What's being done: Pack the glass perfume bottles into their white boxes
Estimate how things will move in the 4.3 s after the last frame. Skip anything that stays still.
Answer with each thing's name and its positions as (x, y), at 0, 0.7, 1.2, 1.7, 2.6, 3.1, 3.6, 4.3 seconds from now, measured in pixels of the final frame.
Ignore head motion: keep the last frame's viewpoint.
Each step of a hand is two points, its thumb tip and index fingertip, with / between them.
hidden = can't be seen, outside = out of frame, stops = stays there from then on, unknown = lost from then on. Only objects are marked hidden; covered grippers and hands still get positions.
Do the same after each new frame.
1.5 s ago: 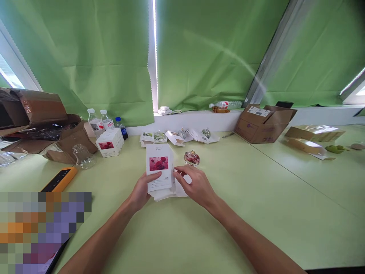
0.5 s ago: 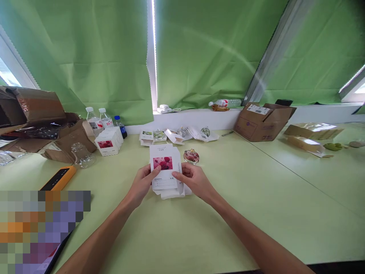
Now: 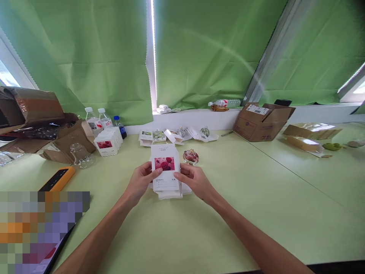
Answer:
left hand: (162, 168)/(164, 165) (167, 171)/(162, 164) (162, 169)/(166, 165) (163, 171)/(167, 164) (165, 172)/(171, 169) (160, 165)/(165, 165) stops
right hand: (176, 173)/(169, 168) (175, 172)/(175, 182) (177, 171)/(171, 167) (176, 172)/(168, 168) (178, 171)/(171, 174) (175, 177)/(174, 159) (168, 188)/(168, 163) (169, 184)/(170, 160)

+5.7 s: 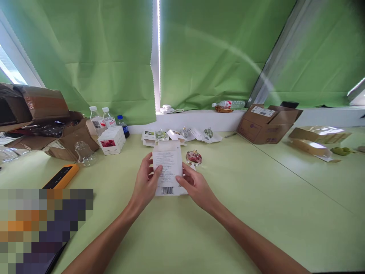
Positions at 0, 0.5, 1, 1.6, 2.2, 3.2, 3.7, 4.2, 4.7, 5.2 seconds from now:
white perfume box with red berry picture: (168, 170) (170, 174) (175, 180) (174, 187) (172, 186) (172, 186) (180, 174) (177, 172) (176, 180) (170, 179)
left hand: (163, 165)/(157, 153) (168, 171)/(154, 152) (175, 184)/(167, 156) (172, 180)/(163, 161) (170, 176)/(161, 163) (170, 174)/(160, 154) (173, 178)/(173, 171) (166, 168)/(173, 168) (164, 168)/(171, 161) (165, 169)/(168, 160)
right hand: (177, 176)/(172, 163) (179, 176)/(171, 172) (180, 179)/(184, 153) (184, 173)/(188, 162) (187, 170)/(185, 162) (182, 177)/(179, 162) (190, 166)/(191, 151) (186, 169)/(179, 162) (185, 169)/(185, 185) (180, 174)/(174, 175)

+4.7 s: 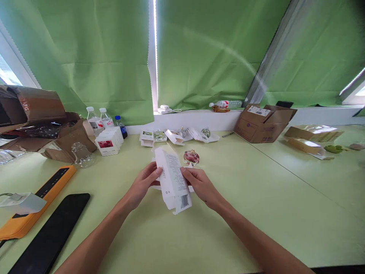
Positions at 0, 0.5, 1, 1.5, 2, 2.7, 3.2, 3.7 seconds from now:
white perfume box with red berry picture: (173, 180) (167, 179) (166, 171) (165, 166) (169, 167) (171, 168) (168, 166) (167, 167)
left hand: (161, 168)/(168, 161) (162, 168)/(165, 160) (160, 165)/(159, 158) (159, 165)/(155, 155) (167, 190)/(158, 153) (165, 180)/(159, 154) (162, 167)/(169, 166) (159, 165)/(167, 168)
right hand: (182, 168)/(182, 185) (177, 173)/(171, 175) (175, 177)/(172, 166) (174, 184)/(180, 156) (179, 184)/(174, 159) (178, 192)/(174, 161) (178, 188)/(180, 155) (176, 188)/(174, 159)

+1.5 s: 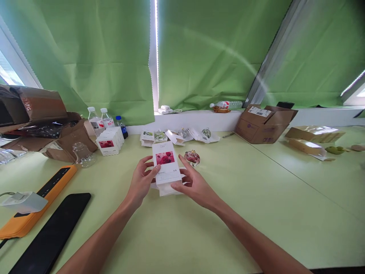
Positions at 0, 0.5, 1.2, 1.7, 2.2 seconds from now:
left hand: (160, 165)/(155, 156) (168, 190)/(158, 153) (166, 181)/(159, 154) (163, 167)/(170, 166) (159, 165)/(168, 168)
right hand: (174, 184)/(180, 156) (179, 184)/(174, 160) (179, 192)/(175, 161) (179, 188)/(181, 155) (177, 188)/(174, 159)

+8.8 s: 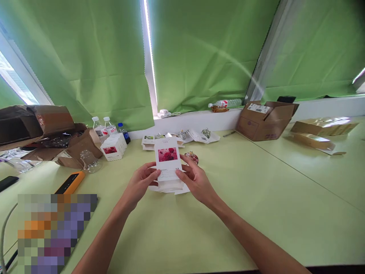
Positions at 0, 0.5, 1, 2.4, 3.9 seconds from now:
white perfume box with red berry picture: (168, 161) (161, 164) (159, 162) (163, 163) (164, 162)
left hand: (160, 170)/(162, 163) (153, 173)/(158, 166) (151, 172)/(151, 161) (150, 173)/(157, 167) (159, 182)/(154, 161)
right hand: (179, 170)/(178, 155) (177, 171)/(173, 161) (172, 182)/(172, 160) (178, 171)/(173, 160) (174, 183)/(173, 157)

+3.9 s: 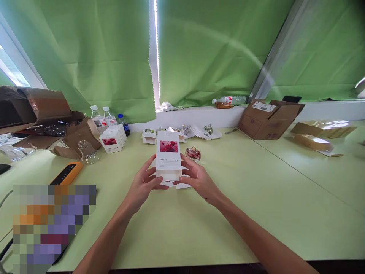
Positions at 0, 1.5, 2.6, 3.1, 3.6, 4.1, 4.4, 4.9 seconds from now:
white perfume box with red berry picture: (168, 155) (162, 159) (159, 157) (162, 157) (163, 161) (168, 163) (170, 163) (172, 164)
left hand: (163, 175)/(157, 155) (170, 185)/(167, 172) (168, 181)/(163, 169) (156, 166)/(150, 152) (155, 167)/(153, 155) (160, 170)/(156, 156) (163, 171)/(163, 157) (167, 180)/(165, 159)
right hand: (179, 177)/(178, 150) (174, 184)/(172, 180) (174, 182)/(169, 174) (177, 177)/(173, 163) (179, 172)/(177, 156) (177, 176)/(177, 154) (179, 174)/(176, 155) (181, 173)/(178, 155)

